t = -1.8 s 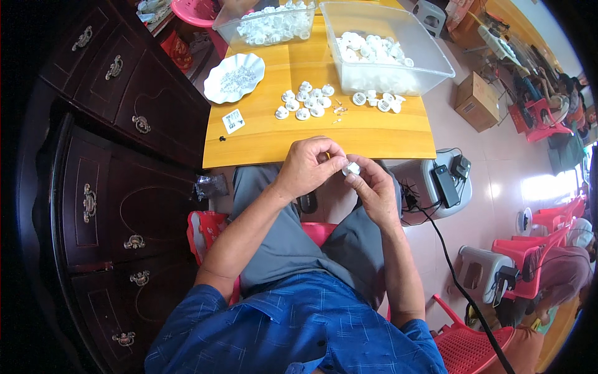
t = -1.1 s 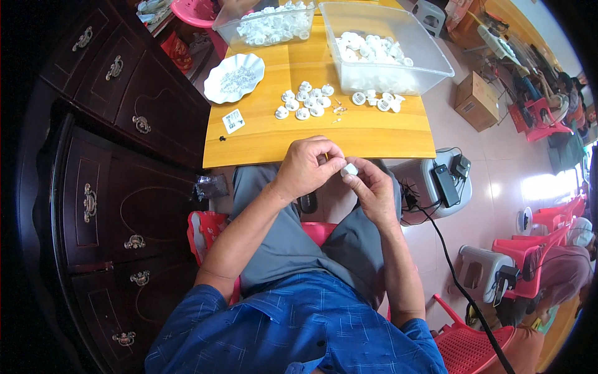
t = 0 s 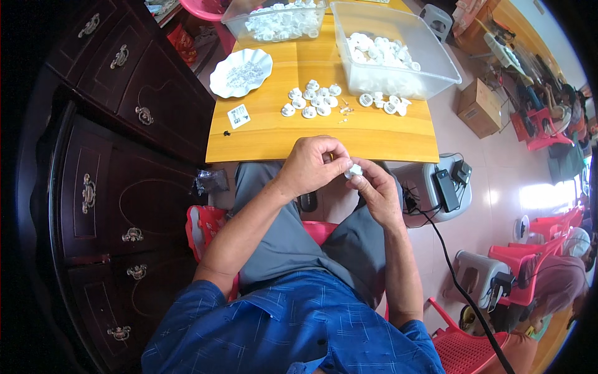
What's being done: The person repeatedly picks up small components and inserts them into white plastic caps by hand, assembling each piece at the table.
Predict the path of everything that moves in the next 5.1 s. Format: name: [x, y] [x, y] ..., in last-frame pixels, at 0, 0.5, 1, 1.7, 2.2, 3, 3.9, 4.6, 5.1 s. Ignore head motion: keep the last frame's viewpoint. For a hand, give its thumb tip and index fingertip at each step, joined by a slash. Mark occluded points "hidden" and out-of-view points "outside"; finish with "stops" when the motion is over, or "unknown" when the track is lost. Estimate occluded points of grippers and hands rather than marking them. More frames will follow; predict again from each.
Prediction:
white plastic cap: [353, 171] [353, 171] [352, 173] [350, 174] [354, 173] [353, 174] [330, 148] [314, 128] [304, 115]
left hand: [348, 162]/[344, 163] [347, 165]/[344, 162] [346, 162]/[342, 162] [346, 166]/[342, 165] [348, 166]/[344, 166] [351, 168]/[346, 169] [325, 144]/[323, 145] [342, 126]/[343, 116] [345, 122]/[349, 117]
right hand: [352, 178]/[348, 162] [351, 179]/[349, 163] [350, 177]/[348, 165] [354, 176]/[345, 168] [361, 172]/[349, 165] [363, 168]/[349, 164] [358, 158]/[358, 145] [365, 110]/[366, 104] [371, 107]/[376, 105]

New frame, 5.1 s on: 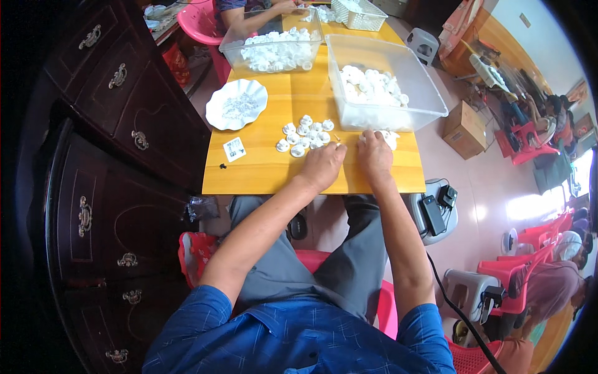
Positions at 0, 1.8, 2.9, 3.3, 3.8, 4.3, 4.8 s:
white plastic cap: [363, 137] [342, 207] [343, 211] [342, 211] [338, 211] [335, 209] [333, 208]
left hand: [336, 156]/[340, 151] [338, 197]/[337, 195] [333, 200]/[333, 199] [333, 201]/[329, 201] [332, 201]/[326, 202] [331, 195]/[325, 196] [330, 194]/[325, 196]
right hand: [361, 141]/[366, 138] [340, 206]/[334, 189] [347, 209]/[336, 198] [346, 208]/[335, 198] [344, 209]/[333, 200] [340, 207]/[328, 200] [339, 205]/[328, 199]

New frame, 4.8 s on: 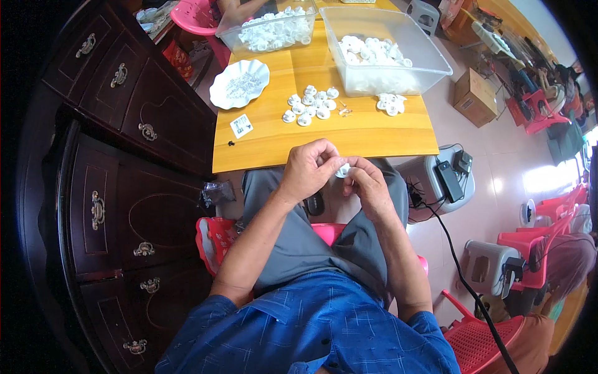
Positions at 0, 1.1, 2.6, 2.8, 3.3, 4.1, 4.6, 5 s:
white plastic cap: [343, 170] [340, 170] [337, 165] [332, 158] [312, 125] stops
white plastic cap: [382, 105] [382, 105] [382, 105] [382, 105] [382, 105] [382, 105] [382, 105] [366, 123]
left hand: [340, 159]/[335, 161] [337, 158]/[333, 162] [331, 159]/[332, 159] [324, 154]/[324, 154] [306, 123]/[304, 119] [328, 144]/[328, 139] [325, 151]/[323, 152] [319, 152]/[317, 154]
right hand: [350, 170]/[339, 165] [336, 179]/[332, 161] [336, 171]/[335, 156] [328, 165]/[328, 150] [352, 118]/[353, 113] [339, 141]/[342, 141] [379, 120]/[380, 109] [385, 111]/[384, 103]

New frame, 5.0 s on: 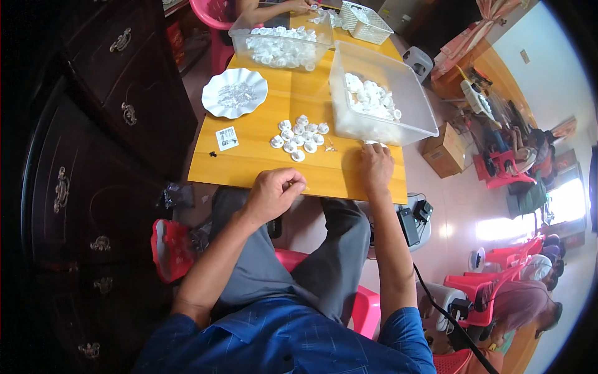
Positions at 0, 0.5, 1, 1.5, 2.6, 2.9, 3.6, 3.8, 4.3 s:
white plastic cap: [350, 166] [324, 188] [321, 199] [317, 203] [312, 205] [313, 205] [313, 204] [311, 204] [307, 202]
left hand: [301, 185]/[298, 186] [304, 181]/[302, 182] [311, 190]/[308, 191] [312, 192]/[307, 192] [310, 195]/[302, 196] [311, 196]/[302, 197] [311, 198]/[301, 198] [310, 197]/[304, 197] [304, 195]/[302, 194]
right hand: [365, 155]/[366, 147] [332, 187]/[328, 180] [322, 202]/[322, 188] [322, 202]/[314, 192] [317, 204]/[308, 196] [316, 205]/[309, 196] [314, 204]/[307, 197] [316, 203]/[308, 196] [303, 208]/[305, 195]

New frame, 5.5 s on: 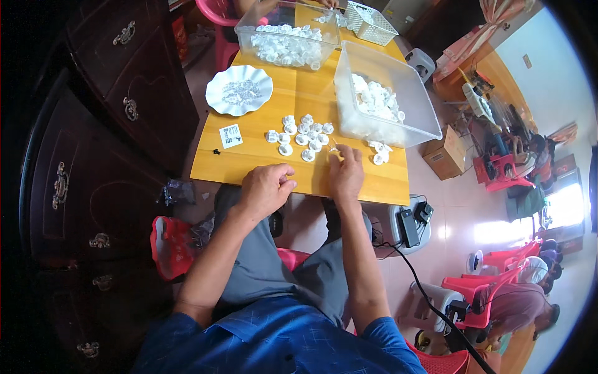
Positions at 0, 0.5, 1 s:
right hand: [333, 157]/[338, 148] [343, 149]/[346, 152] [345, 156]/[349, 158]

